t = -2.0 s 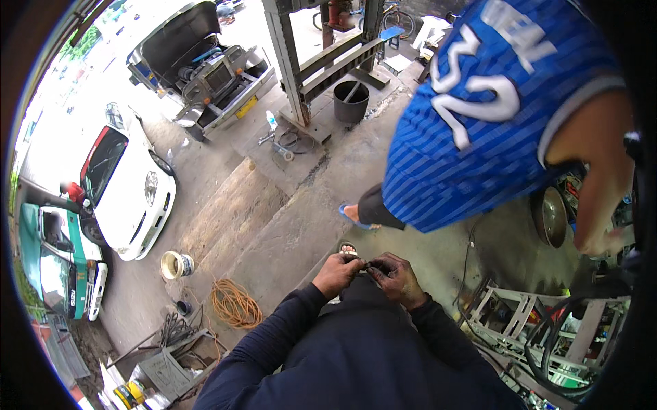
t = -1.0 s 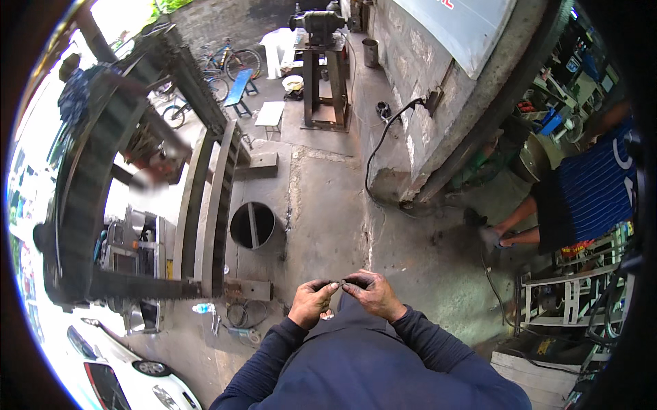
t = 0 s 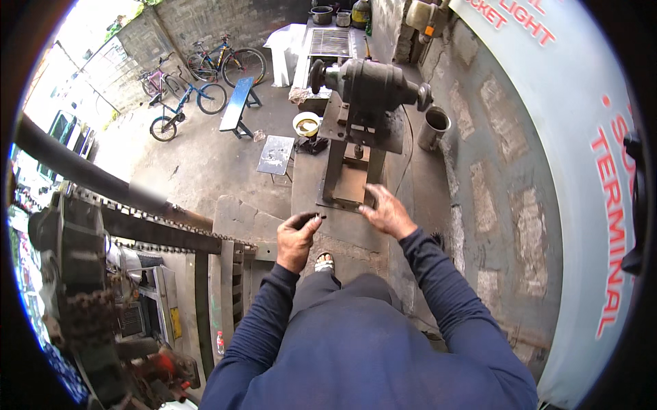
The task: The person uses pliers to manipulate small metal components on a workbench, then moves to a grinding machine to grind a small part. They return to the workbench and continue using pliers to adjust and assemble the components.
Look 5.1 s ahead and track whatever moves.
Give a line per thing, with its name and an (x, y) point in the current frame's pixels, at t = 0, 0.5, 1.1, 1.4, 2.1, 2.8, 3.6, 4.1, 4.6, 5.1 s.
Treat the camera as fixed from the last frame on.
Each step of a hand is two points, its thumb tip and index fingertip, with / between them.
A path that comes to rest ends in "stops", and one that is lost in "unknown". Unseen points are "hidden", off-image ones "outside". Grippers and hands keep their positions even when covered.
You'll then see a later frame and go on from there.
small dark metal part: (322, 216) (311, 132) (320, 122) (323, 124) stops
left hand: (319, 219)/(318, 215) (308, 133)/(307, 132) (316, 121)/(318, 125) (320, 121)/(322, 125) stops
right hand: (363, 209)/(369, 186) (354, 147)/(362, 133) (326, 126)/(328, 124) stops

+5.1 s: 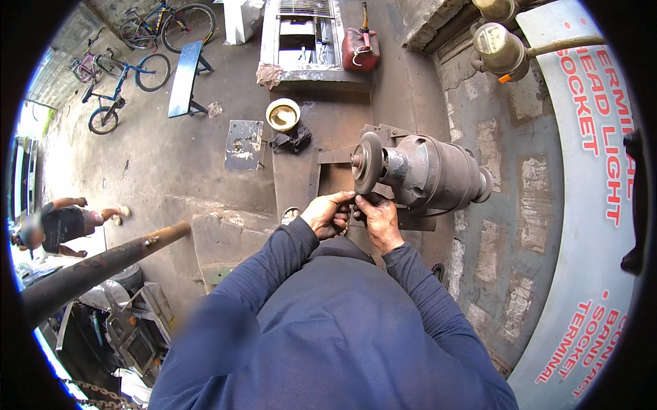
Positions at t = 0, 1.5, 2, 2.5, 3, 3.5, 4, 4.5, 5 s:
left hand: (351, 191)/(347, 199) (353, 199)/(353, 204) (353, 195)/(355, 201) (354, 199)/(352, 198) (356, 199)/(354, 199) (355, 215)/(354, 204) (353, 197)/(354, 195) (355, 194)/(354, 194) (351, 201)/(352, 206)

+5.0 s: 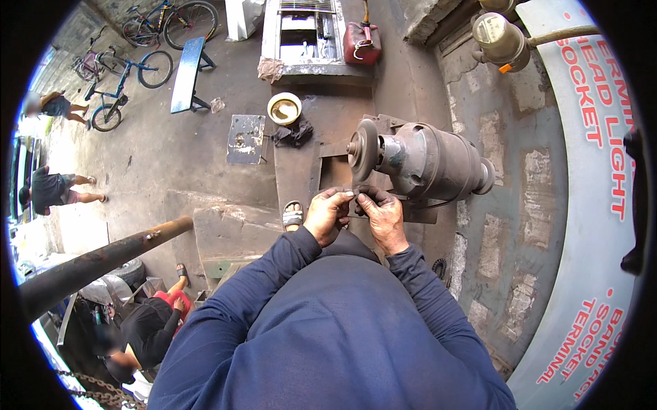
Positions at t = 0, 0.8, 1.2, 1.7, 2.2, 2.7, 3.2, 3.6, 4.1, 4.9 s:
small dark metal part: (356, 194) (361, 189) (355, 190) (369, 214) (355, 195) (360, 191) stops
left hand: (349, 191)/(350, 196) (356, 186)/(351, 191) (350, 189)/(349, 195) (329, 181)/(355, 190) (346, 191)/(355, 193) (352, 192)/(357, 192) (353, 187)/(353, 186) (350, 184)/(350, 182) (358, 187)/(357, 184) (353, 183)/(354, 186)
right hand: (358, 196)/(354, 189) (363, 188)/(359, 189) (357, 191)/(353, 190) (370, 209)/(366, 206) (358, 199)/(359, 195) (363, 194)/(360, 191) (362, 190)/(357, 191) (359, 186)/(356, 189) (366, 181)/(361, 185) (359, 188)/(360, 192)

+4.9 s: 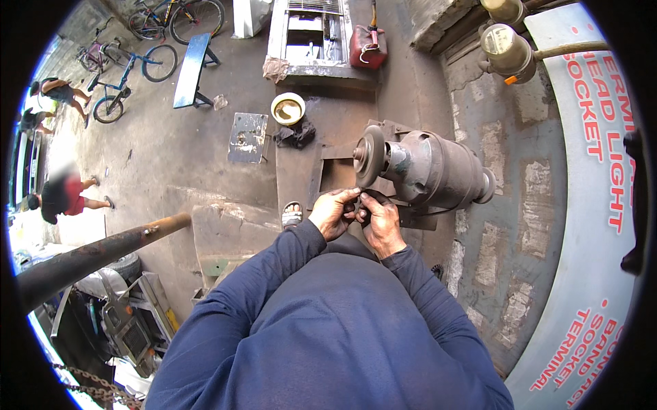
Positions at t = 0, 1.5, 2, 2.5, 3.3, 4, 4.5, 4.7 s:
left hand: (356, 188)/(357, 190) (362, 189)/(365, 190) (357, 202)/(356, 195) (357, 190)/(357, 188) (353, 188)/(353, 185) (356, 198)/(356, 200) (358, 190)/(358, 192) (357, 191)/(358, 192)
right hand: (362, 193)/(363, 197) (370, 188)/(365, 190) (370, 196)/(361, 199) (364, 188)/(360, 188) (359, 189)/(353, 188) (363, 198)/(361, 195) stops

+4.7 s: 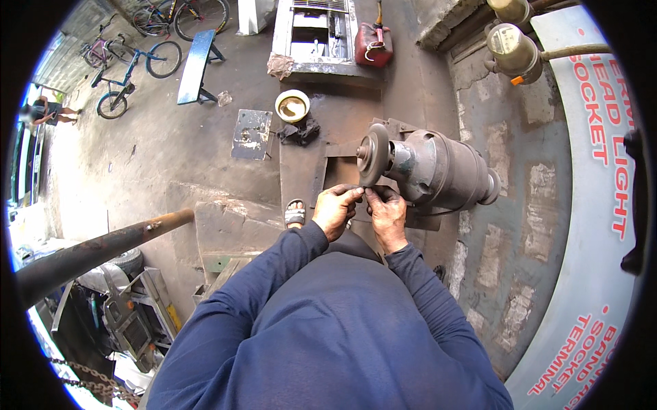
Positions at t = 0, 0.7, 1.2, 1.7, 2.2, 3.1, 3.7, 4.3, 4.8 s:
small dark metal part: (365, 189) (366, 196) (365, 188) (366, 189) (362, 216) (367, 200) (363, 185) stops
left hand: (360, 190)/(361, 190) (361, 198)/(364, 198) (358, 187)/(362, 187) (357, 191)/(363, 191) (335, 185)/(365, 194) (363, 199)/(362, 198) (359, 185)/(357, 186) (361, 194)/(362, 190) (359, 187)/(359, 186)
right hand: (365, 193)/(363, 194) (369, 198)/(368, 195) (367, 188)/(365, 187) (366, 196)/(367, 194) (364, 216)/(362, 211) (369, 204)/(368, 198) (366, 188)/(365, 195) (372, 188)/(369, 198) (371, 184)/(367, 187)

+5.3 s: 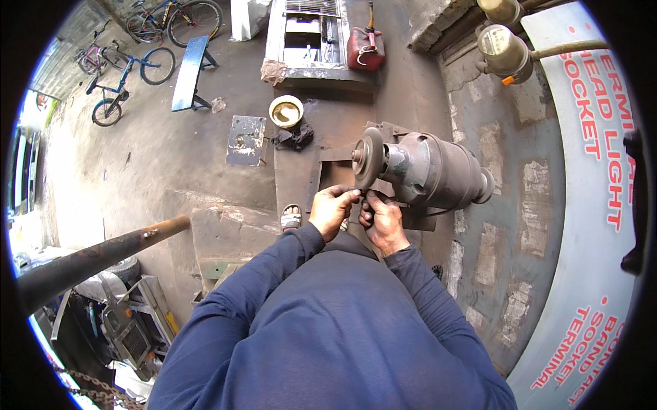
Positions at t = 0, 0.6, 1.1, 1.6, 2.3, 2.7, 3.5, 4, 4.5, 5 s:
small dark metal part: (363, 193) (384, 214) (347, 211) (360, 194) (362, 192) (363, 193) (362, 204) (362, 194) stops
left hand: (356, 194)/(357, 194) (323, 178)/(354, 189) (332, 183)/(357, 186) (351, 193)/(357, 195) (353, 191)/(358, 195) (354, 191)/(359, 195) (355, 202)/(358, 205) (354, 191)/(359, 195) (355, 201)/(357, 198) (351, 195)/(353, 198)
right hand: (371, 190)/(365, 194) (392, 207)/(378, 207) (349, 214)/(348, 209) (365, 199)/(363, 193) (363, 194)/(361, 194) (366, 193)/(362, 191) (365, 206)/(363, 203) (364, 192)/(366, 200) (362, 199)/(360, 197) (361, 200)/(356, 198)

